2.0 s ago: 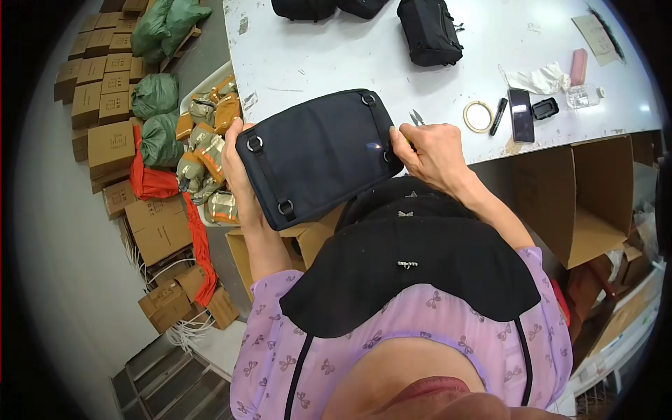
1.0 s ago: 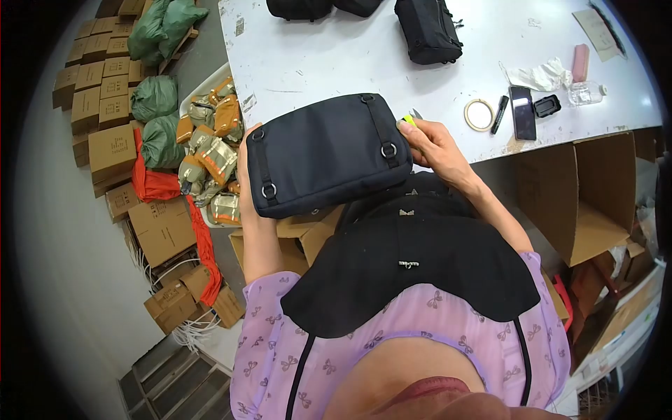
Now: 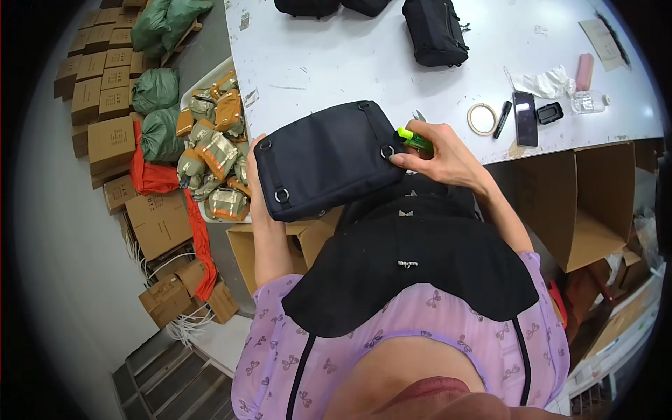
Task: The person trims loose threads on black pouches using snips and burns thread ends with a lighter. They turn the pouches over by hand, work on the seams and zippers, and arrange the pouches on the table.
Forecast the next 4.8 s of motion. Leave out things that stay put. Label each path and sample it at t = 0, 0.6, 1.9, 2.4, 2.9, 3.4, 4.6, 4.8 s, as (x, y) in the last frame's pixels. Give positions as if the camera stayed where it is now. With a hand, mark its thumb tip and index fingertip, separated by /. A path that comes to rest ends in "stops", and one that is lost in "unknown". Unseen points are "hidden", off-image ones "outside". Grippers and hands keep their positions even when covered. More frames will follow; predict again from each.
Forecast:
black zippered pouch: (329, 160) (324, 154) (341, 152) (340, 157) (350, 153) (350, 134) (377, 132) (381, 134)
neon green lighter: (414, 140) (420, 131) (444, 112) stops
left hand: (260, 139)/(275, 135) (244, 139)/(259, 131) (261, 134)/(292, 125) (281, 134)/(303, 123) (271, 131)/(289, 120) (305, 179)/(256, 120) (362, 173)/(342, 157) (369, 175)/(349, 160)
right hand: (398, 157)/(420, 150) (408, 146)/(405, 140) (381, 156)/(384, 105) (385, 147)/(381, 112) (391, 128)/(389, 107) (420, 117)/(401, 113) (418, 94)/(407, 93) (393, 110)/(394, 94)

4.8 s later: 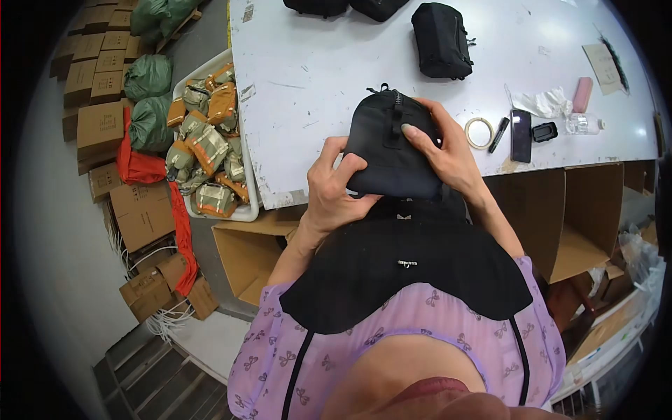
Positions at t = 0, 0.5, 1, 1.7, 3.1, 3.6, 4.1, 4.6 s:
black zippered pouch: (394, 145) (396, 146) (402, 143) (389, 157) (369, 156) (368, 160) (359, 186) (389, 157)
left hand: (377, 184)/(361, 169) (385, 191)/(364, 169) (392, 201)/(367, 161) (264, 370)/(367, 383) (365, 120)/(341, 132) (365, 128)/(357, 132) (385, 153)/(361, 129) (399, 124)/(373, 115)
right hand: (410, 124)/(408, 106) (416, 110)/(405, 110) (427, 107)/(415, 105) (424, 117)/(412, 116) (378, 149)/(403, 140) (404, 138)/(406, 136) (382, 165)/(393, 164) (350, 190)/(368, 187)

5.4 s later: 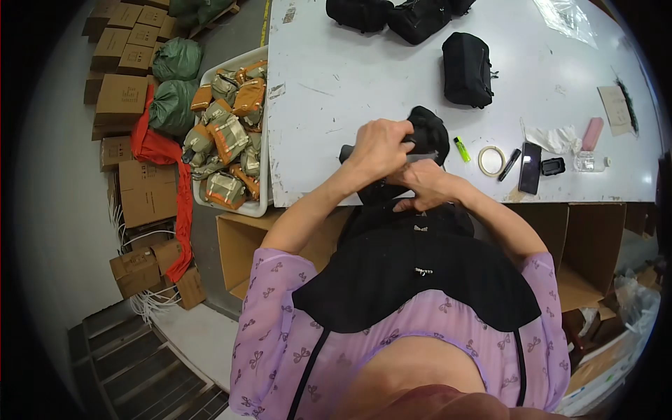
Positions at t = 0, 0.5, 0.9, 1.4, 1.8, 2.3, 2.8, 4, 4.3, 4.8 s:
black zippered pouch: (410, 157) (409, 156) (408, 151) (415, 150) (410, 155) (404, 170) (403, 173) (396, 172) (401, 167) (405, 169)
left hand: (410, 145)/(407, 134) (411, 152)/(414, 140) (404, 144)/(399, 136) (415, 141)/(408, 137) (414, 138)/(412, 127) (402, 141)/(397, 134) (389, 162)/(381, 138) (384, 183)/(378, 135) (377, 184)/(370, 131) (379, 188)/(377, 135)
right hand: (398, 212)/(391, 185) (385, 213)/(395, 195) (402, 208)/(408, 190) (439, 182)/(429, 170) (434, 185)/(431, 174) (391, 193)/(404, 171) (392, 172)/(394, 165) (424, 140)/(431, 143) (435, 131)/(440, 137) (442, 132)/(452, 141)

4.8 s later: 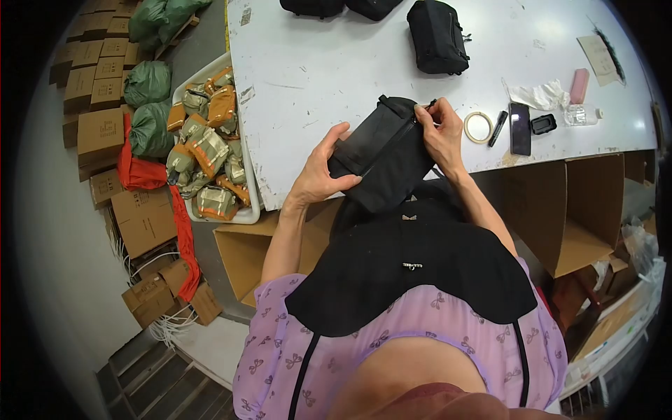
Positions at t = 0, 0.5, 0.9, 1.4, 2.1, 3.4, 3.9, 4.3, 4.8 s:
black zippered pouch: (383, 154) (386, 150) (384, 153) (383, 157) (378, 164) (375, 171) (369, 159) (383, 143) (381, 142)
left hand: (359, 181)/(347, 124) (335, 147)/(338, 127) (319, 142)/(333, 138) (312, 133)/(327, 147) (304, 151)/(330, 161) (320, 132)/(334, 149) (299, 119)/(322, 129) (304, 111)/(338, 120) (315, 117)/(341, 127)
right hand: (418, 108)/(430, 116) (446, 111)/(444, 115) (442, 115)/(439, 114) (440, 117)/(440, 119) (421, 122)/(431, 114) (417, 121)/(420, 119) (427, 117)/(429, 94) (422, 103)/(430, 86) (438, 91)/(440, 109)

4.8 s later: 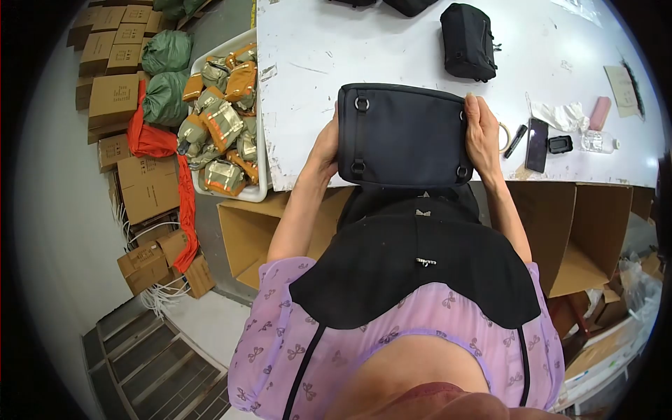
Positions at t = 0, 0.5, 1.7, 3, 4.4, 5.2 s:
black zippered pouch: (404, 136) (401, 138) (389, 117) (388, 107) (387, 113) (390, 141)
left hand: (341, 103)/(364, 117) (323, 95)/(350, 94) (354, 166)/(311, 90) (361, 156)/(295, 99) (363, 122)/(353, 133) (379, 155)/(364, 161)
right hand: (467, 96)/(466, 113) (478, 93)/(451, 98) (447, 112)/(448, 99) (434, 121)/(445, 97) (424, 129)/(444, 112) (407, 140)/(404, 129)

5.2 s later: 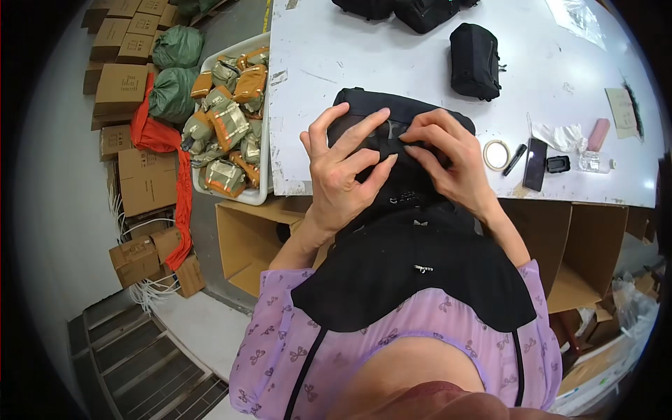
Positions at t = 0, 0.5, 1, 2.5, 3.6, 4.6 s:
black zippered pouch: (400, 147) (394, 153) (395, 150) (391, 167) (392, 163) (396, 168)
metal thread snips: (446, 154) (446, 154) (446, 154) (446, 154) (387, 139) (394, 145)
left hand: (389, 160)/(375, 165) (383, 156)/(374, 156) (387, 154)/(380, 154) (362, 161)/(350, 165) (371, 156)/(369, 149) (379, 158)/(375, 154)
right hand: (416, 148)/(414, 137) (397, 143)/(399, 136) (400, 129)/(407, 127) (455, 145)/(462, 134) (393, 153)/(408, 135) (401, 156)/(415, 146)

